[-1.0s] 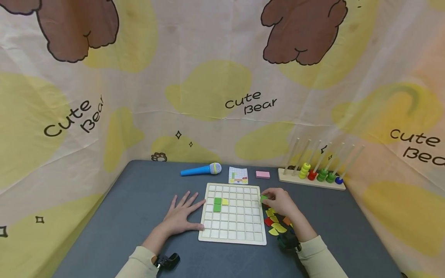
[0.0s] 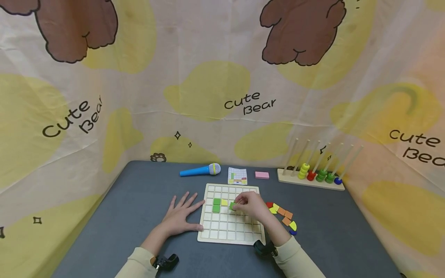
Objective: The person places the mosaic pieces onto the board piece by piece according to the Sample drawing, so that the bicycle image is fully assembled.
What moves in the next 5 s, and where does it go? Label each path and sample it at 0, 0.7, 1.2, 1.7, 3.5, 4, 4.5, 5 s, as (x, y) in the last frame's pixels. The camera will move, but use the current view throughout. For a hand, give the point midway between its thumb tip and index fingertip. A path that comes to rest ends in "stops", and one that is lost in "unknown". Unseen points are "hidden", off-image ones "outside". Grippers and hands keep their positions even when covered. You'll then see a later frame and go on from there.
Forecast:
green square tile: (233, 206) (219, 216) stops
right hand: (231, 207) (217, 214) (214, 216) (212, 216) (256, 203) (270, 204) (273, 207) (275, 201)

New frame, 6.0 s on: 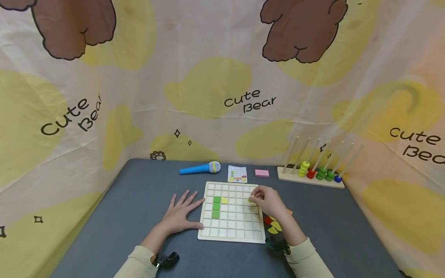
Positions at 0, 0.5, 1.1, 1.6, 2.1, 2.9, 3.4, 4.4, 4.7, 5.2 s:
yellow square tile: (252, 199) (237, 202) (220, 210) (210, 219) (207, 222) stops
right hand: (248, 199) (233, 203) (219, 209) (209, 217) (205, 220) (204, 223) (203, 223) (265, 204) (269, 206) (270, 209)

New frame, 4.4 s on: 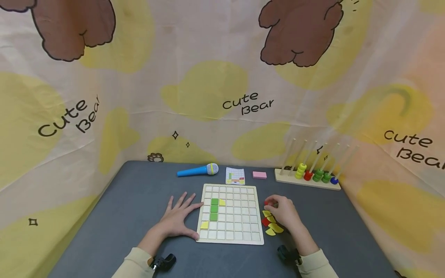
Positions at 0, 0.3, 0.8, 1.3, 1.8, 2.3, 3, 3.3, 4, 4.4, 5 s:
yellow square tile: (269, 209) (269, 209) (268, 208) (270, 205) (263, 198) (252, 199) (234, 204) (224, 210) (213, 221) (212, 224) (213, 225)
right hand: (263, 206) (267, 208) (268, 210) (269, 207) (260, 200) (248, 202) (230, 208) (219, 214) (210, 221) (210, 225) (214, 222)

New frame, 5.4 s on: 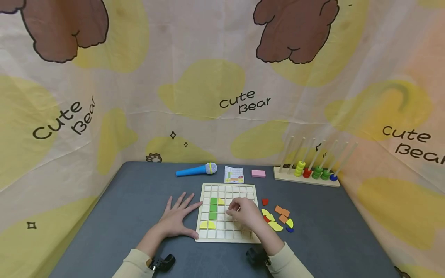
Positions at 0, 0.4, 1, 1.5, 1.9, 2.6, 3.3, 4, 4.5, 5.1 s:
yellow quarter-circle tile: (265, 212) hidden hidden hidden (265, 213) (266, 203) (250, 201) (228, 207) (213, 220) (204, 229)
right hand: (225, 212) (238, 208) (252, 208) (257, 212) (262, 214) (264, 206) (245, 204) (223, 209) (209, 221) (201, 228)

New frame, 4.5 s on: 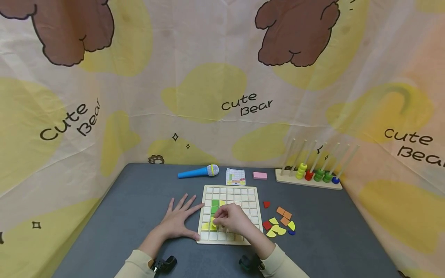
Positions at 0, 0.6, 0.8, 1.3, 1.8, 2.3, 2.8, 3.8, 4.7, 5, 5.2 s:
yellow quarter-circle tile: (215, 221) (205, 230) (206, 232) stops
right hand: (210, 222) (203, 229) (202, 231) (201, 235) (204, 233) (205, 233) (215, 222) (254, 213) (269, 220) stops

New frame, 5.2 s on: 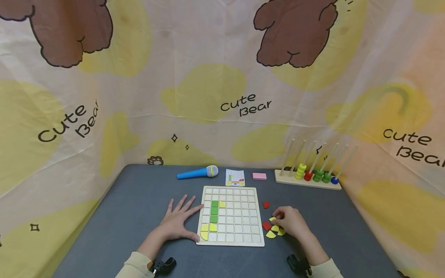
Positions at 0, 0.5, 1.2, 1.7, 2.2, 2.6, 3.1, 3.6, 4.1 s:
yellow quarter-circle tile: (273, 220) (274, 215) (260, 208) (248, 212) (235, 217) (227, 221) (218, 230) (212, 235) (211, 236)
right hand: (270, 221) (272, 218) (255, 212) (243, 210) (231, 216) (223, 219) (215, 228) (211, 233) (210, 234)

